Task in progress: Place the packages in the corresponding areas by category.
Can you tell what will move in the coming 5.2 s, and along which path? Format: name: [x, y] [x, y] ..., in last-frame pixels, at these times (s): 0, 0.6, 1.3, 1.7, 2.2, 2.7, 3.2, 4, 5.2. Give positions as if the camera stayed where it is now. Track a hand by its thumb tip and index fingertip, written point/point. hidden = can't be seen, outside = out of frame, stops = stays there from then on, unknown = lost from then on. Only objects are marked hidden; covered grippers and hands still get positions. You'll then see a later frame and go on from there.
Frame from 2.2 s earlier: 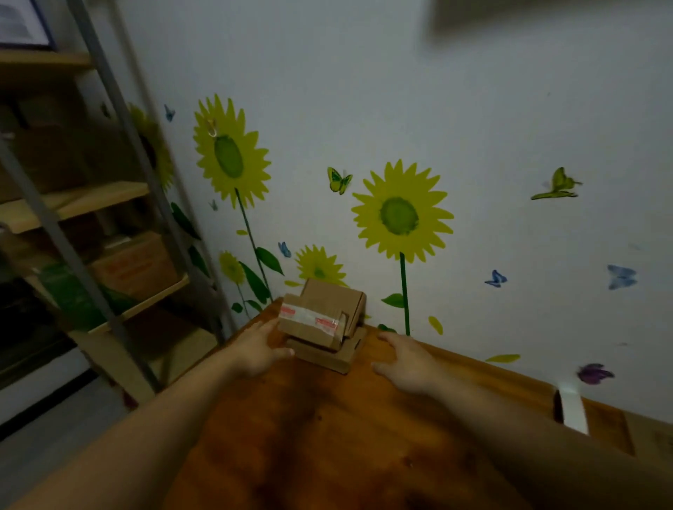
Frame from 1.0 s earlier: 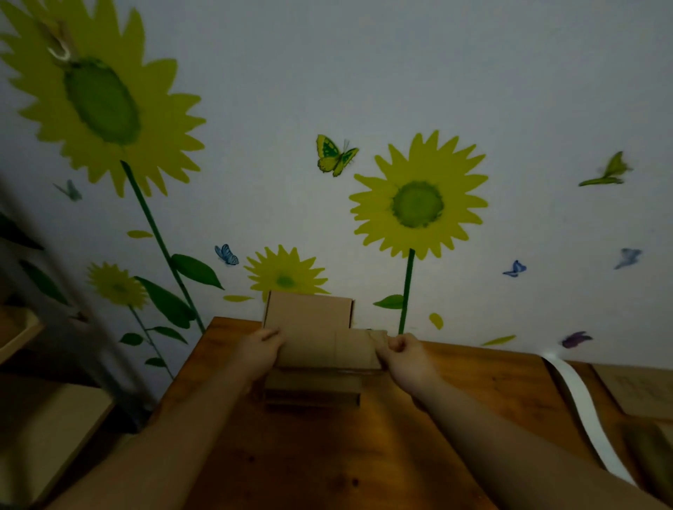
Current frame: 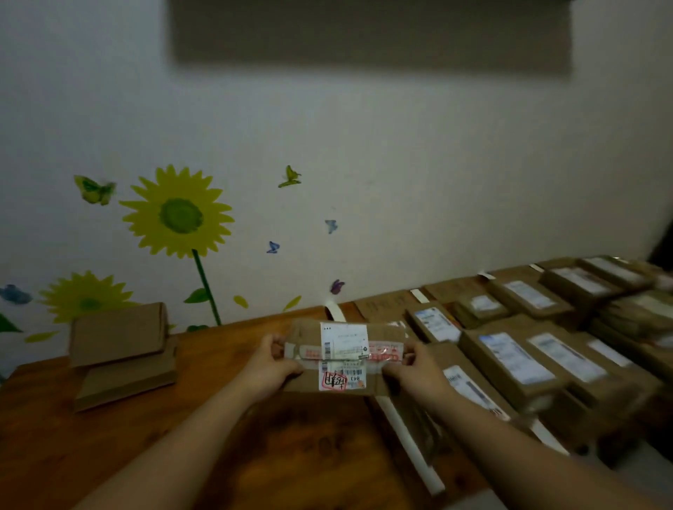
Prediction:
cardboard box with red-and-white tape: [344, 358] [509, 415] [462, 367] [434, 328] [414, 332] [407, 336] [420, 324] stops
flat cardboard box with white label and handwriting: [118, 333] [118, 333] [118, 333] [118, 333] [118, 333] [118, 333] [118, 333] [123, 336] [135, 331]
left hand: [302, 369]/[291, 346] [466, 377]/[466, 375] [439, 354]/[425, 344] [419, 316]/[403, 314] [415, 329]/[392, 305] [402, 328]/[385, 309] [228, 366]/[204, 341] [67, 349]/[42, 336] [71, 325]/[74, 325]
right hand: [384, 366]/[393, 349] [581, 439]/[577, 399] [518, 377]/[509, 344] [476, 315]/[477, 297] [445, 315]/[440, 300] [431, 312]/[432, 299] [292, 343]/[298, 320] [147, 325]/[166, 314] [154, 301]/[160, 305]

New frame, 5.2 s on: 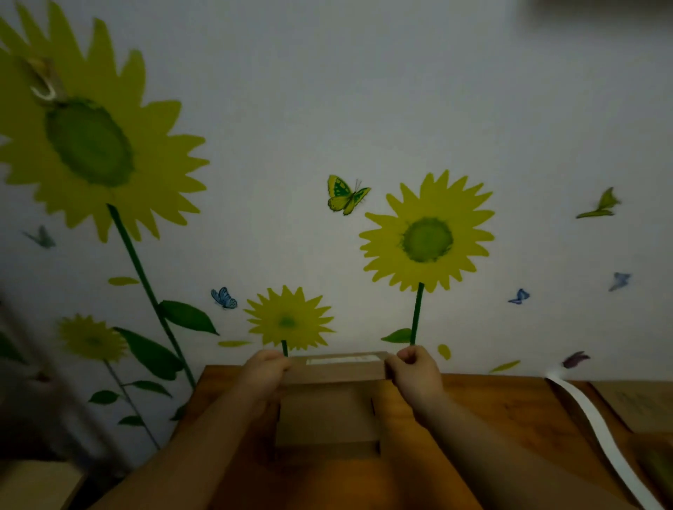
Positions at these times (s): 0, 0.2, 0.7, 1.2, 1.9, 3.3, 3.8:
flat cardboard box with white label and handwriting: [334, 368] [362, 363] [453, 439] outside outside outside outside
left hand: [289, 360]/[288, 357] [318, 390]/[308, 364] outside/[398, 436] outside outside outside outside
right hand: [387, 352]/[395, 361] [427, 377]/[441, 357] outside/[643, 471] outside unknown

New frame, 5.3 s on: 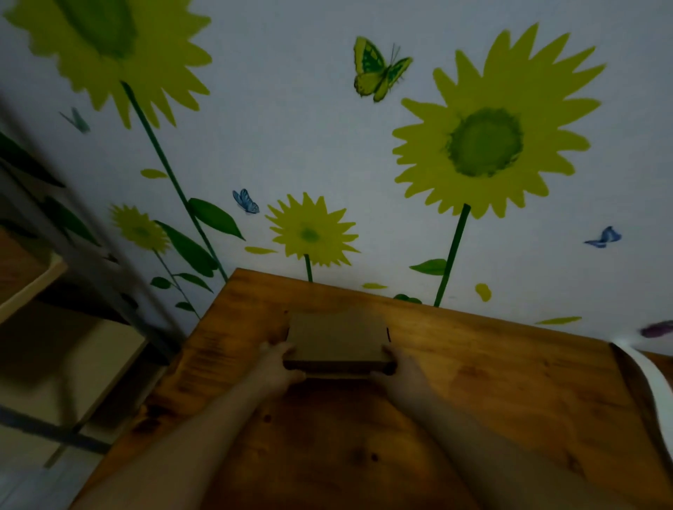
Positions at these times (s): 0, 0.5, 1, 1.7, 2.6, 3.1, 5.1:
flat cardboard box with label and red-bordered stickers: [339, 342] [322, 428] [337, 501] outside hidden outside outside
left hand: [304, 372]/[289, 343] [261, 398]/[264, 405] [256, 443]/[267, 435] outside unknown
right hand: [370, 371]/[384, 342] [394, 415]/[405, 449] outside/[434, 479] unknown

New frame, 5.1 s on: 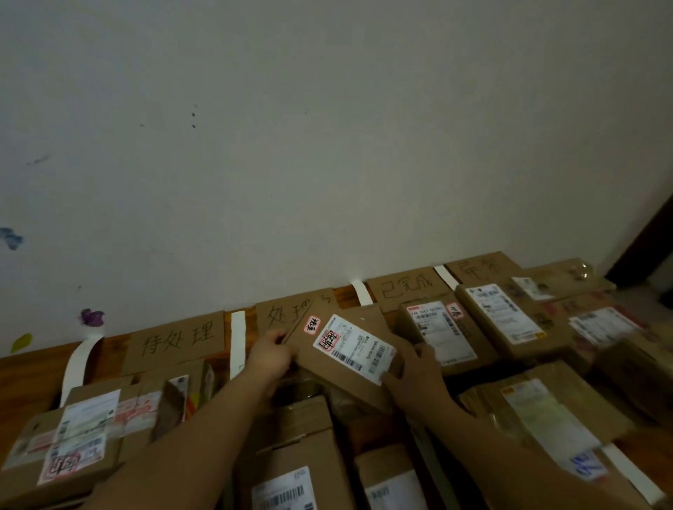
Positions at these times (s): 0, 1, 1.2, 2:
flat cardboard box with label and red-bordered stickers: [349, 352] [415, 483] [428, 503] outside
left hand: [294, 346]/[293, 330] [407, 480]/[390, 430] [403, 482]/[385, 436] outside/[310, 459]
right hand: [382, 370]/[392, 341] outside/[444, 470] outside/[452, 490] outside/[437, 492]

